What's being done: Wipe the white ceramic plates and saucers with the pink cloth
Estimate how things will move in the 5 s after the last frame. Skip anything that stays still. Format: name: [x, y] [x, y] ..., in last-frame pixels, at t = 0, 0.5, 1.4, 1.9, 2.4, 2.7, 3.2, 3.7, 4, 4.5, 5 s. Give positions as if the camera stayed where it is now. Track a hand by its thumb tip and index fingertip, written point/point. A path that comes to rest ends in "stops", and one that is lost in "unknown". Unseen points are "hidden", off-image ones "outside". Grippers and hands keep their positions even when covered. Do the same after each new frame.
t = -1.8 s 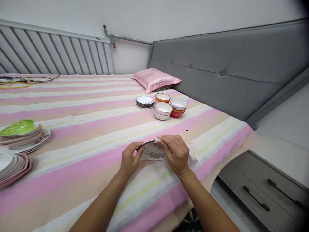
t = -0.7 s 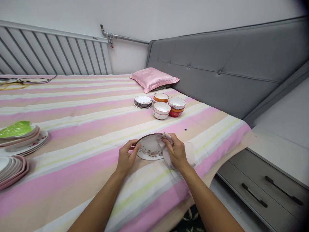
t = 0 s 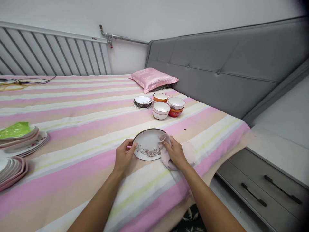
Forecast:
white floral plate with dark rim: [151, 144] [150, 144] [148, 146] [148, 143] [153, 146] [151, 148] [150, 145] [149, 142] [151, 152] [152, 154] [150, 155]
pale pink cloth: [179, 153] [172, 149] [178, 152] [178, 153] [170, 148] [177, 150] [176, 152] [178, 153] [178, 156] [184, 152] [180, 153]
left hand: [137, 144]/[138, 143] [140, 146]/[140, 145] [136, 145]/[137, 142] [133, 143]/[135, 140] [143, 150]/[144, 148] [141, 148]/[144, 141] [138, 145]/[141, 138] [135, 142]/[138, 138] [139, 147]/[142, 149] [140, 150]/[142, 153] [140, 149]/[141, 154]
right hand: [165, 142]/[165, 143] [168, 140]/[164, 135] [165, 142]/[160, 138] [163, 143]/[161, 141] [170, 139]/[166, 138] [165, 142]/[160, 139] [167, 141]/[165, 141] [165, 144]/[165, 146] [169, 145]/[171, 149] [166, 142]/[165, 135] [148, 151]/[149, 141]

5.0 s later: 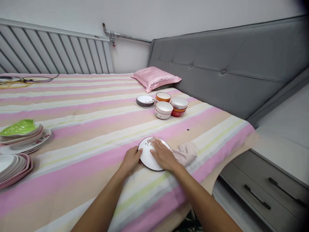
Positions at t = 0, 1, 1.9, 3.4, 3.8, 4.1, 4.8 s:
pale pink cloth: [183, 153] [188, 153] [184, 155] [190, 147] [170, 135] [170, 153] [173, 147]
left hand: [144, 149]/[145, 153] [140, 143]/[146, 148] [141, 144]/[146, 151] stops
right hand: [151, 150]/[152, 140] [169, 162]/[162, 165] [158, 151]/[150, 143] [198, 134]/[193, 136] [184, 140]/[175, 130] [185, 161]/[179, 144] [196, 143]/[195, 128]

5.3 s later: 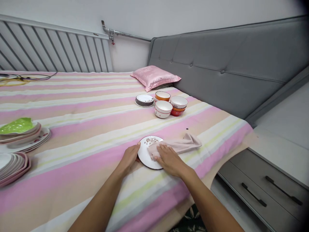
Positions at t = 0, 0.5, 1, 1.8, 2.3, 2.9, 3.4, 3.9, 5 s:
pale pink cloth: [176, 146] [175, 143] [172, 144] [181, 144] [184, 147] [175, 149] [178, 146] [184, 148] [176, 148]
right hand: [155, 156]/[157, 146] [148, 152]/[152, 142] [148, 157]/[142, 154] [151, 148]/[153, 139] [159, 164]/[156, 167] [144, 166]/[138, 154] [144, 149]/[143, 139] [153, 150]/[158, 141] [139, 157]/[138, 144]

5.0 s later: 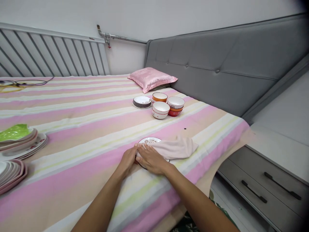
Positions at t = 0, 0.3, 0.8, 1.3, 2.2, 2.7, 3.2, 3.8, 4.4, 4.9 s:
white floral plate with dark rim: [153, 152] [152, 154] [152, 153] [153, 152] [153, 145] [156, 157] [154, 158] stops
pale pink cloth: [174, 149] [177, 148] [180, 148] [185, 147] [184, 142] [179, 140] [174, 149] [175, 149] [175, 149] [179, 149]
left hand: [139, 146]/[144, 150] [139, 145]/[144, 151] [145, 152]/[145, 147] [144, 149]/[144, 143] [143, 152]/[146, 143] [151, 173]/[150, 145] unknown
right hand: [138, 159]/[136, 146] [144, 149]/[146, 138] [153, 146]/[159, 137] [169, 145]/[167, 133] [189, 135]/[192, 129] [179, 135]/[182, 125] [146, 158]/[144, 144] [146, 151]/[144, 143] [143, 155]/[139, 148] [149, 148]/[149, 141]

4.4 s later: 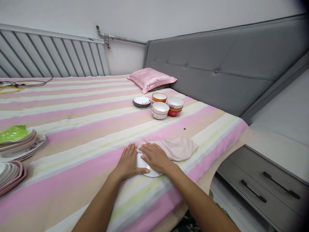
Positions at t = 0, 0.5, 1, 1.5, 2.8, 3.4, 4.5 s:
pale pink cloth: [175, 150] [178, 149] [182, 150] [179, 152] [178, 154] [176, 154] [172, 155]
left hand: [148, 171]/[139, 146] [148, 171]/[138, 146] [148, 171]/[139, 145] [147, 171]/[139, 145] [147, 171]/[138, 146] [146, 175]/[138, 146] [139, 149]/[141, 153]
right hand: [143, 156]/[139, 149] [149, 148]/[149, 141] [154, 156]/[160, 147] [166, 156]/[161, 157] [166, 162]/[162, 157] [156, 174]/[151, 172] [140, 173]/[134, 162]

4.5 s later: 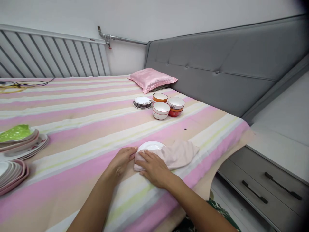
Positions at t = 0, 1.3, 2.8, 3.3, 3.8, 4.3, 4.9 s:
white floral plate with dark rim: [153, 155] [156, 153] [161, 157] [163, 156] [162, 156] [156, 156] [158, 152]
pale pink cloth: [173, 155] [179, 152] [184, 151] [190, 151] [188, 147] [188, 150] [191, 152]
left hand: [140, 148]/[142, 153] [145, 149]/[153, 142] [161, 171]/[162, 162] [163, 172]/[165, 162] [162, 168]/[163, 160] [159, 163]/[158, 162] [158, 162]/[157, 159]
right hand: [141, 173]/[136, 162] [149, 150]/[144, 140] [155, 144]/[151, 142] [179, 134]/[171, 139] [178, 137]/[172, 142] [170, 139]/[166, 145] [182, 137]/[174, 145]

